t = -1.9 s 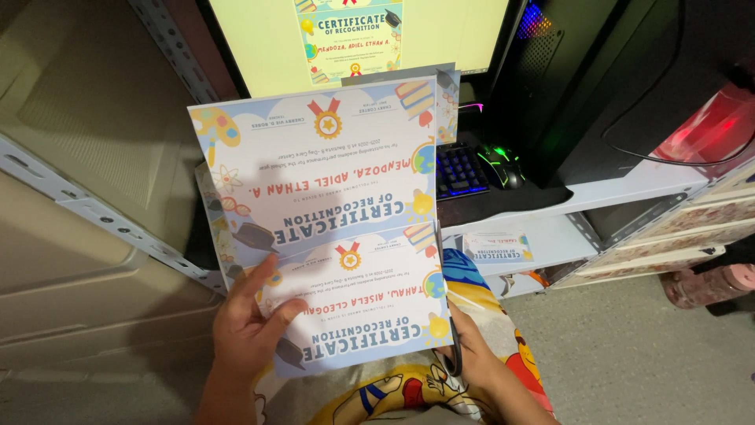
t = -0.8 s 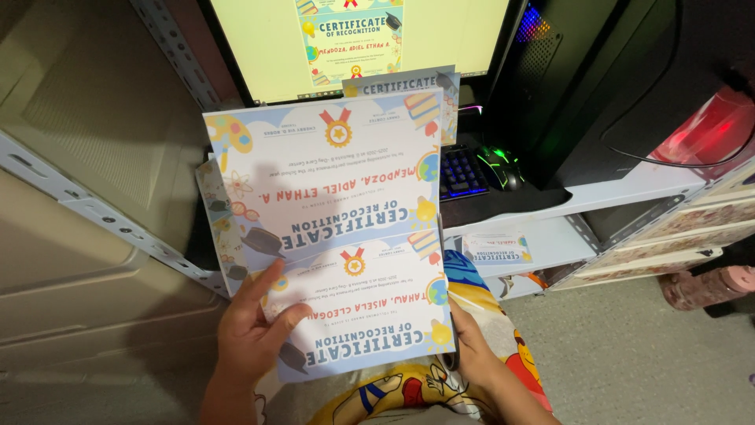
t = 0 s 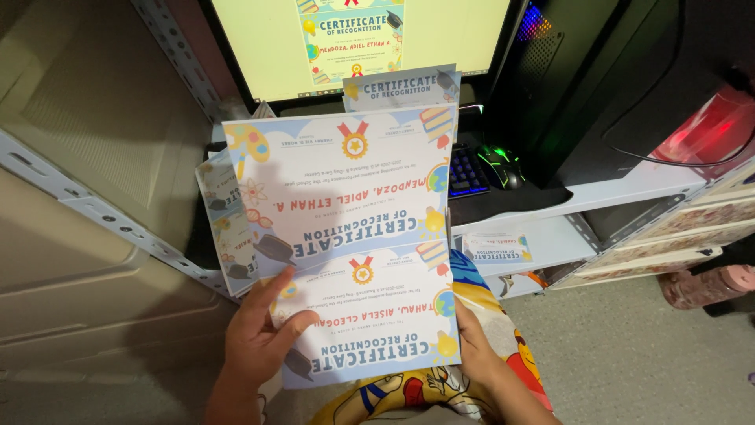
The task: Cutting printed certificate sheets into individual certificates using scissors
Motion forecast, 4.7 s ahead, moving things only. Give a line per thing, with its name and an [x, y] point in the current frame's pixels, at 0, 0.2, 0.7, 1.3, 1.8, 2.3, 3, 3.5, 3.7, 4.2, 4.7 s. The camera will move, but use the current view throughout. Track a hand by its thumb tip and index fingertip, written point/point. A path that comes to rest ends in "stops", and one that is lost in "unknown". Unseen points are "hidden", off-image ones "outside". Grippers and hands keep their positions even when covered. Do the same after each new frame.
printed sheet with two certificates: [352, 250] [352, 250] [355, 256] [357, 260] [363, 266] [351, 266] [336, 260] [327, 267] [327, 272] [347, 290] [344, 290]
left hand: [308, 316]/[290, 274] [308, 317]/[291, 275] [309, 320]/[294, 278] [312, 325]/[296, 283] [315, 329]/[301, 288] [303, 309]/[298, 277] [301, 277]/[304, 255] [289, 287]/[278, 262] [285, 291]/[274, 267] [298, 309]/[293, 287] [296, 312]/[288, 289]
right hand: [435, 326]/[422, 294] [435, 325]/[423, 294] [441, 324]/[424, 294] [437, 323]/[427, 288] [439, 315]/[428, 287] [433, 325]/[417, 285] [439, 322]/[435, 318] [427, 333]/[410, 306] [428, 332]/[407, 297] [434, 316]/[413, 288] [434, 321]/[412, 284]

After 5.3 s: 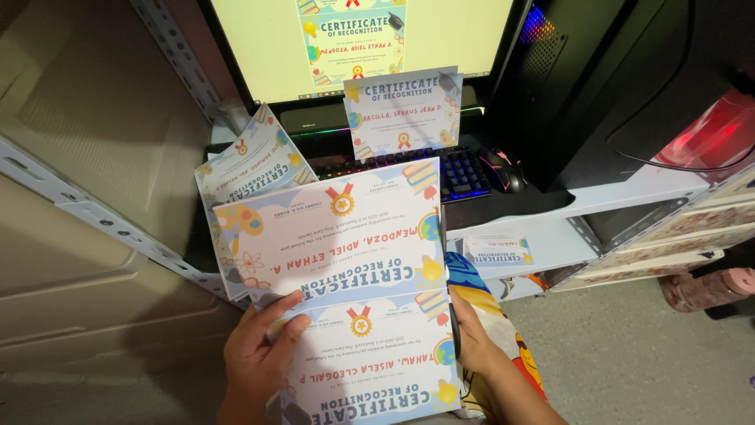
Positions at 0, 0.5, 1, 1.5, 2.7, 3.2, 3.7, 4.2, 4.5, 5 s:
printed sheet with two certificates: [350, 299] [352, 299] [352, 300] [352, 299] [355, 306] [357, 307] [359, 307] stops
black-handled scissors: [451, 300] hidden hidden hidden [453, 288] [456, 286] stops
left hand: [302, 321]/[294, 298] [304, 322]/[297, 298] [303, 321]/[297, 298] [303, 322]/[296, 298] [307, 327]/[301, 301] [309, 327]/[305, 305] [312, 328]/[309, 305] stops
right hand: [437, 317]/[417, 284] [441, 315]/[420, 280] [441, 316]/[417, 280] [436, 315]/[418, 287] [441, 311]/[421, 279] [450, 311]/[429, 269] [453, 313]/[433, 267] [452, 302]/[430, 269] [452, 302]/[430, 267] [445, 306]/[434, 264]

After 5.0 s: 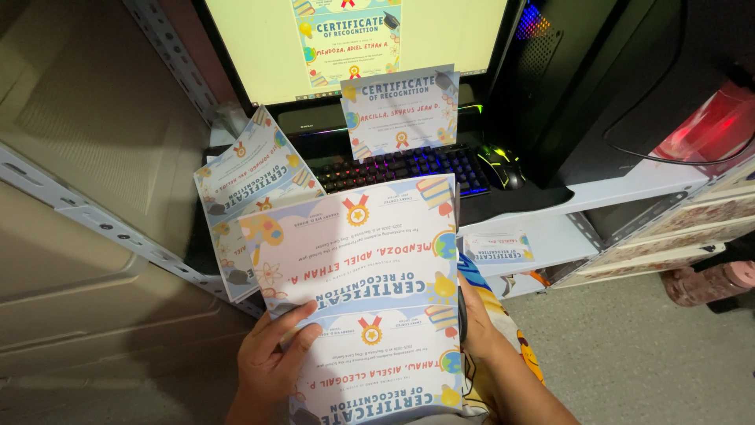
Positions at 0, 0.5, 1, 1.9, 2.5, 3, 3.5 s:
printed sheet with two certificates: [362, 309] [363, 310] [362, 308] [350, 293] [341, 291] [360, 282] [373, 286]
black-handled scissors: [460, 281] [459, 278] [460, 275] [473, 239] [464, 279] [528, 234] [532, 248]
left hand: [313, 330]/[310, 308] [312, 332]/[310, 310] [313, 329]/[311, 309] [303, 310]/[301, 288] [299, 310]/[288, 285] [307, 281]/[318, 254] [325, 305]/[339, 255]
right hand: [444, 304]/[433, 262] [454, 301]/[432, 261] [446, 298]/[429, 264] [463, 285]/[446, 273] [439, 319]/[432, 296] [475, 265]/[487, 250] [477, 263]/[486, 260]

